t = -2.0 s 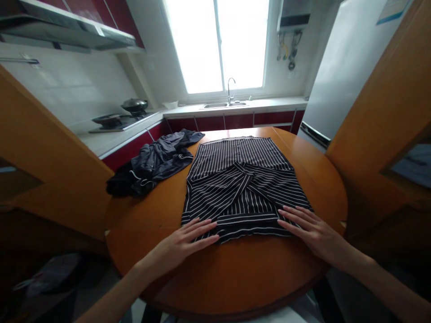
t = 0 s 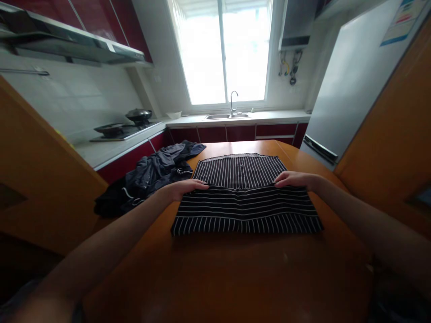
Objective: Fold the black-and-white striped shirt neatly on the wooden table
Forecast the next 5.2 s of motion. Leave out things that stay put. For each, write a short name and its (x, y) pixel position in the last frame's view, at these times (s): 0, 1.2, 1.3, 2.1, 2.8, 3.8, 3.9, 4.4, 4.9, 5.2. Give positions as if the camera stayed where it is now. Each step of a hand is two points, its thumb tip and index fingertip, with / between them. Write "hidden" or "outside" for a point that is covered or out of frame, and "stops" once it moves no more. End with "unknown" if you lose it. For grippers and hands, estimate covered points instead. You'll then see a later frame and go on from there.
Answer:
black-and-white striped shirt: (244, 197) (241, 185) (241, 185) (241, 187) (239, 184) (240, 203) (240, 203) (243, 204) stops
left hand: (210, 189)/(211, 191) (218, 178)/(216, 180) (217, 178)/(216, 180) (210, 188)/(208, 180) (205, 224)/(210, 203) (174, 250)/(191, 235) (180, 248)/(196, 224) (236, 213)/(239, 195) (203, 205)/(201, 192) (185, 186)/(188, 182)
right hand: (275, 189)/(275, 191) (265, 176)/(266, 177) (264, 176)/(266, 177) (266, 181)/(268, 174) (272, 208)/(267, 194) (323, 238)/(304, 223) (313, 240)/(297, 215) (246, 208)/(246, 193) (276, 195)/(278, 185) (287, 186)/(287, 179)

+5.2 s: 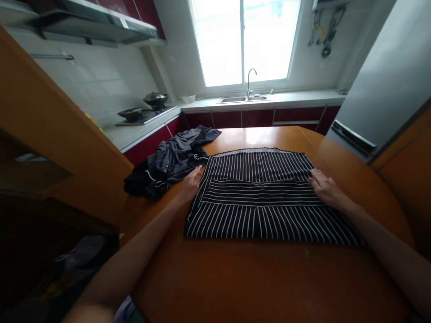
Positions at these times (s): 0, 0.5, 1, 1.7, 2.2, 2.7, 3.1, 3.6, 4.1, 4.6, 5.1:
black-and-white striped shirt: (265, 196) (268, 195) (268, 195) (268, 195) (268, 195) (266, 197) (266, 198) (274, 229) (261, 198) (258, 196) (259, 194)
left hand: (202, 172)/(204, 167) (236, 210)/(239, 190) (236, 209)/(242, 191) (244, 225)/(257, 210) (224, 225)/(233, 207) (192, 226)/(211, 220) (194, 224)/(210, 222) (183, 211)/(187, 208) (211, 173)/(208, 174) (217, 170)/(215, 164) (243, 181)/(241, 171)
right hand: (310, 178)/(310, 170) (325, 173)/(319, 169) (346, 167)/(340, 159) (335, 167)/(327, 160) (313, 202)/(304, 188) (350, 241)/(329, 220) (357, 234)/(338, 224) (399, 207)/(387, 205) (307, 168)/(309, 168) (300, 166)/(304, 160) (273, 180)/(275, 170)

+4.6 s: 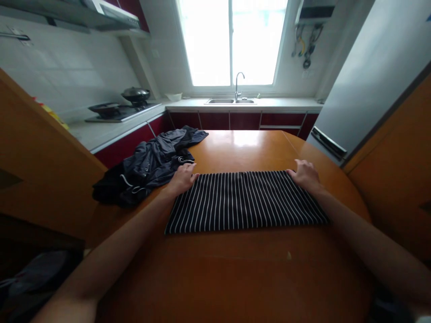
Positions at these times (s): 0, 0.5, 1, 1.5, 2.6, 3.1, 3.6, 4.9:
left hand: (203, 174)/(201, 168) (229, 185)/(228, 175) (236, 171)/(234, 172) (244, 175)/(247, 170) (195, 175)/(198, 173) (188, 172)/(188, 175) (185, 173)/(185, 175) (200, 178)/(197, 174)
right hand: (284, 170)/(288, 164) (259, 183)/(261, 173) (256, 169)/(257, 170) (249, 173)/(247, 168) (283, 173)/(280, 169) (294, 170)/(293, 172) (295, 169)/(295, 171) (284, 173)/(283, 169)

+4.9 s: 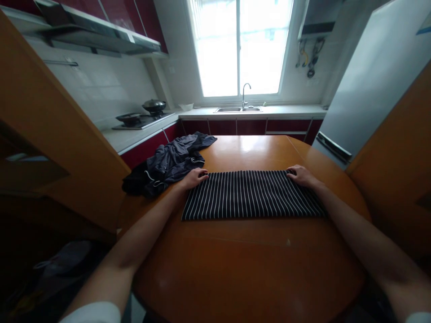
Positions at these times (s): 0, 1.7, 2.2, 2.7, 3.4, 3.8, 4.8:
black-and-white striped shirt: (251, 195) (257, 185) (253, 195) (251, 192) (249, 194) (252, 194) (252, 189)
left hand: (210, 176)/(207, 173) (179, 169)/(180, 165) (211, 174)/(207, 173) (216, 198)/(221, 187) (209, 172)/(214, 171) (214, 173)/(216, 174) (217, 159)/(222, 157)
right hand: (287, 173)/(287, 170) (333, 167)/(334, 165) (287, 170)/(293, 171) (283, 203)/(277, 189) (286, 193)/(281, 192) (288, 178)/(283, 179) (284, 158)/(279, 156)

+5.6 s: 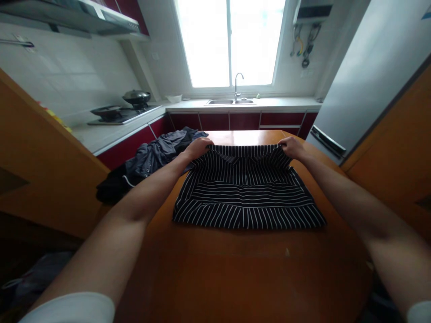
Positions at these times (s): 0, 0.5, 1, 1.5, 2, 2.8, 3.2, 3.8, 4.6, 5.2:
black-and-white striped shirt: (247, 188) (245, 192) (246, 198) (248, 197) (248, 202) (247, 198) (246, 190) (244, 185) stops
left hand: (208, 148)/(214, 147) (213, 147)/(216, 145) (214, 150)/(216, 151) (231, 166)/(232, 164) (225, 150)/(225, 147) (229, 150)/(231, 144) (216, 184)/(214, 183) (212, 172)/(209, 170) (206, 180)/(206, 172) (230, 179)/(226, 171)
right hand: (281, 146)/(276, 146) (274, 144)/(271, 143) (272, 147)/(270, 147) (258, 161)/(256, 160) (257, 151)/(258, 147) (251, 154)/(252, 148) (283, 182)/(284, 184) (278, 171)/(279, 173) (281, 174)/(282, 168) (254, 189)/(254, 177)

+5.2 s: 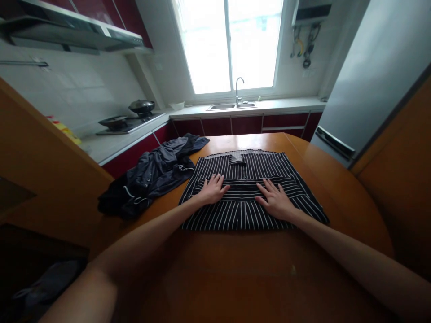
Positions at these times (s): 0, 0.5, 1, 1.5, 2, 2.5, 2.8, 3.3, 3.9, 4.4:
left hand: (231, 187)/(228, 177) (247, 158)/(244, 154) (225, 183)/(226, 178) (212, 176)/(210, 178) (243, 201)/(245, 187) (210, 186)/(206, 178) (211, 185)/(208, 176) (230, 190)/(232, 179) (217, 174)/(208, 183) (225, 180)/(225, 173)
right hand: (256, 197)/(257, 184) (256, 197)/(256, 184) (263, 189)/(260, 180) (281, 175)/(281, 176) (249, 204)/(245, 190) (271, 183)/(275, 175) (285, 177)/(288, 172) (256, 195)/(253, 183) (272, 172)/(273, 175) (270, 174)/(269, 171)

